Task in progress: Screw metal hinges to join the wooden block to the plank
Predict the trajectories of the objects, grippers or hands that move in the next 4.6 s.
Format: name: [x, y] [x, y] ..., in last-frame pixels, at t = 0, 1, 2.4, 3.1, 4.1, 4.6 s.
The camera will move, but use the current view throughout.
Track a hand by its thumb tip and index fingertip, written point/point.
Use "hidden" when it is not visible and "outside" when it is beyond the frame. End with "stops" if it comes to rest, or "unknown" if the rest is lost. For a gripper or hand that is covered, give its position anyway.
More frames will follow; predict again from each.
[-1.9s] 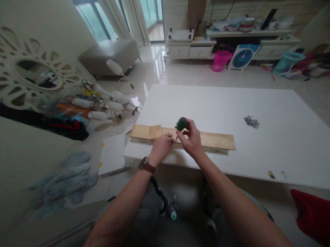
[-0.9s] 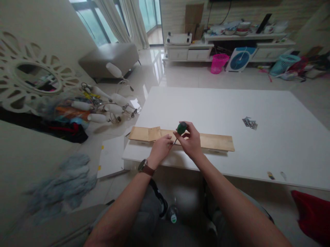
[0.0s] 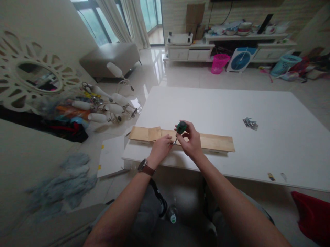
green-handled screwdriver: [180, 130] [176, 128] [178, 129] [179, 130] [180, 132] [207, 124]
left hand: [173, 144]/[176, 145] [173, 144]/[175, 145] [172, 144]/[175, 145] [172, 144]/[175, 145] [172, 144]/[175, 146] [180, 148]/[183, 146]
right hand: [177, 134]/[179, 123] [177, 134]/[177, 121] [175, 135]/[177, 125] [175, 135]/[177, 127] [174, 133]/[178, 129] [199, 124]/[206, 121]

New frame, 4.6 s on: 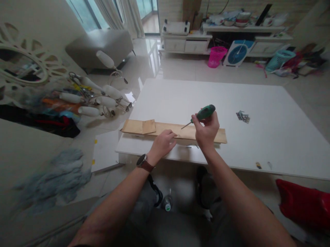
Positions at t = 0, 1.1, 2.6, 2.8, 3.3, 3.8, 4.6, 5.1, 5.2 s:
green-handled screwdriver: [200, 116] [220, 115] [204, 117] [205, 116] [198, 115] [180, 115] [166, 119] stops
small metal screw: [188, 147] [192, 145] [180, 136] [180, 136] [174, 137] [160, 134] hidden hidden hidden
left hand: [174, 141]/[177, 139] [188, 147]/[189, 148] [179, 136]/[180, 137] [179, 137]/[180, 137] [163, 131]/[164, 128] [158, 138]/[157, 144] [162, 132]/[164, 127] [166, 126]/[164, 122] [165, 125]/[163, 120]
right hand: [192, 115]/[200, 113] [211, 114]/[218, 115] [198, 118]/[203, 113] [198, 117]/[203, 115] [191, 115]/[198, 113] [173, 120]/[180, 109] [162, 124]/[165, 112] [159, 123]/[161, 116] [160, 123]/[161, 115]

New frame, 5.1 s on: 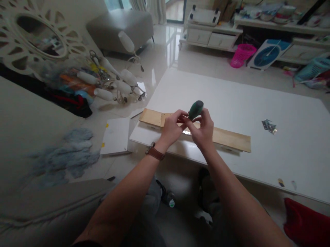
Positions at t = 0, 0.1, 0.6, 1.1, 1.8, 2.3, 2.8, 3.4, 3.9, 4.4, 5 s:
left hand: [189, 121]/[189, 117] [189, 121]/[188, 115] [188, 123]/[188, 122] [189, 125]/[188, 125] [188, 125]/[188, 124] [187, 126]/[189, 122] [187, 126]/[189, 118] stops

